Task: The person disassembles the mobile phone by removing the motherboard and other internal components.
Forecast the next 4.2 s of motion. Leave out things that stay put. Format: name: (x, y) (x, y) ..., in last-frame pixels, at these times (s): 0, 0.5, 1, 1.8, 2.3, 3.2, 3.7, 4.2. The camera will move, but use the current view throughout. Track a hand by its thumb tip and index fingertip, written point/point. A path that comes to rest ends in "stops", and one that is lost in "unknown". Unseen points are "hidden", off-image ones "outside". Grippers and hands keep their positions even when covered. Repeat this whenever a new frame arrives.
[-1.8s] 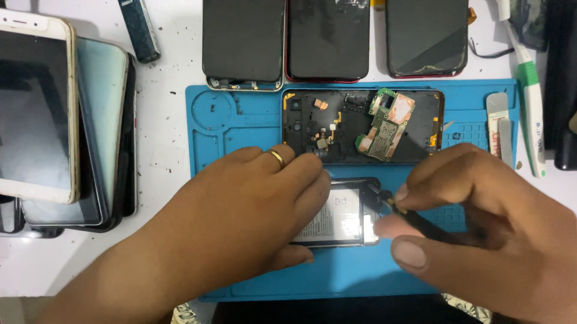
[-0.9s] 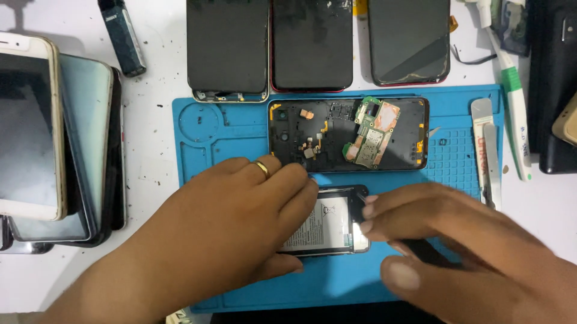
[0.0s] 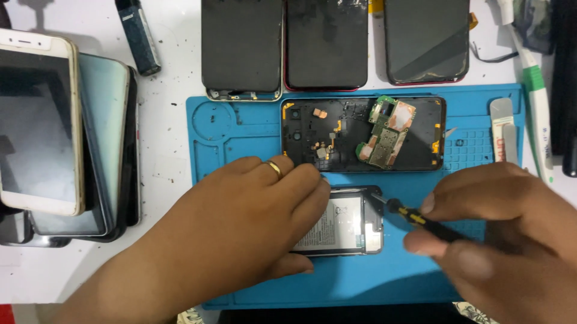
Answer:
black and yellow precision screwdriver: (436, 229) (454, 219) (451, 231) (440, 245) (457, 240) (470, 233) (473, 227) (492, 213)
right hand: (432, 250)/(430, 203) (455, 226)/(454, 182) (441, 234)/(447, 206) (434, 252)/(427, 222) (442, 243)/(425, 222) (463, 217)/(427, 212) (461, 215)/(432, 202) (474, 209)/(455, 192)

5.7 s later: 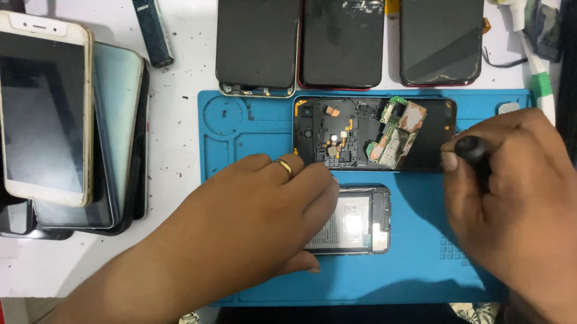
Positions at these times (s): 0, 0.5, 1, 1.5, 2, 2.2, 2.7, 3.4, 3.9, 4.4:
black and yellow precision screwdriver: (474, 157) (514, 181) (483, 219) (481, 228) (466, 238) (458, 250) (449, 235) (457, 251) (461, 244) (446, 251)
left hand: (304, 269)/(312, 202) (306, 262)/(313, 198) (306, 260)/(314, 194) (308, 260)/(318, 193) (307, 261)/(318, 192) (308, 260)/(315, 193) (304, 261)/(312, 195) (304, 265)/(309, 200) (306, 266)/(318, 193) (306, 267)/(315, 193)
right hand: (456, 150)/(469, 144) (549, 169)/(498, 149) (469, 223)/(448, 196) (466, 249)/(504, 182) (463, 252)/(470, 196) (457, 271)/(440, 215) (434, 275)/(430, 231) (449, 274)/(432, 221) (456, 276)/(464, 216) (453, 224)/(449, 196)

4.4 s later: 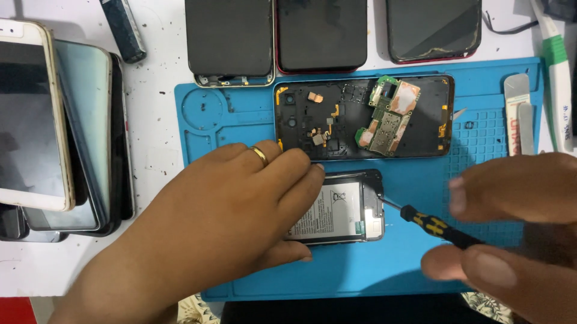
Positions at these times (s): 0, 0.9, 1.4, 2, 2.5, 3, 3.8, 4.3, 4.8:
black and yellow precision screwdriver: (453, 236) hidden hidden (484, 211) (404, 221) (390, 214) (388, 212) (440, 187) (416, 222)

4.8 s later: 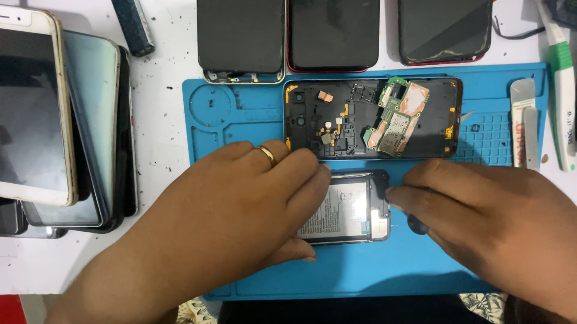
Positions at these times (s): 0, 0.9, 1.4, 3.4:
black and yellow precision screwdriver: (417, 222) (484, 181) hidden (433, 278)
right hand: (420, 217)/(393, 193) (447, 164)/(457, 137) unknown

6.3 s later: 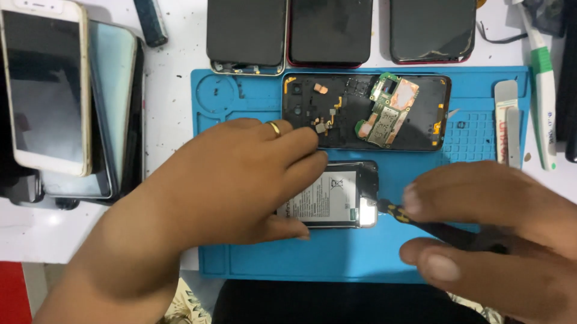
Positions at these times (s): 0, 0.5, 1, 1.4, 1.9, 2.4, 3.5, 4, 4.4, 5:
black and yellow precision screwdriver: hidden (424, 237) (433, 230) (427, 240) (428, 242) (425, 240) (433, 229) (431, 226) (435, 226) (453, 205)
opened phone body with white battery: (326, 195) (340, 200) (344, 200) (341, 202) stops
left hand: (297, 235)/(303, 170) (315, 221)/(312, 178) (320, 227)/(322, 172) (315, 229)/(349, 162) (316, 230)/(357, 160) (316, 227)/(353, 162) (316, 227)/(353, 160) (317, 227)/(353, 161) (316, 228)/(352, 161) (317, 228)/(348, 162)

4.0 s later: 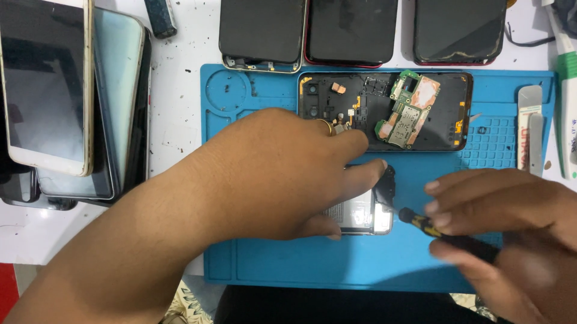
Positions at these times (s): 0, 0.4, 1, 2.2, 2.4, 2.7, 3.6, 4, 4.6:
black and yellow precision screwdriver: (455, 239) (460, 239) (481, 219) (402, 223) (393, 217) (385, 211) (392, 211) (519, 162) (569, 180)
opened phone body with white battery: (353, 211) (354, 210) (354, 210) (354, 208) (355, 208) (355, 209) (355, 210) (365, 211) (373, 201)
left hand: (330, 235)/(370, 167) (329, 236)/(369, 167) (329, 235)/(364, 168) (332, 229)/(336, 173) (333, 229)/(336, 174) (332, 229)/(334, 176) (329, 230)/(333, 179) (313, 239)/(336, 185) (318, 214)/(326, 190)
right hand: (483, 233)/(439, 215) (461, 249)/(456, 210) (465, 219)/(458, 203) (404, 219)/(385, 201) (398, 216)/(387, 198) (388, 207)/(392, 196) (399, 215)/(402, 202) (472, 135)/(483, 140) outside/(565, 165)

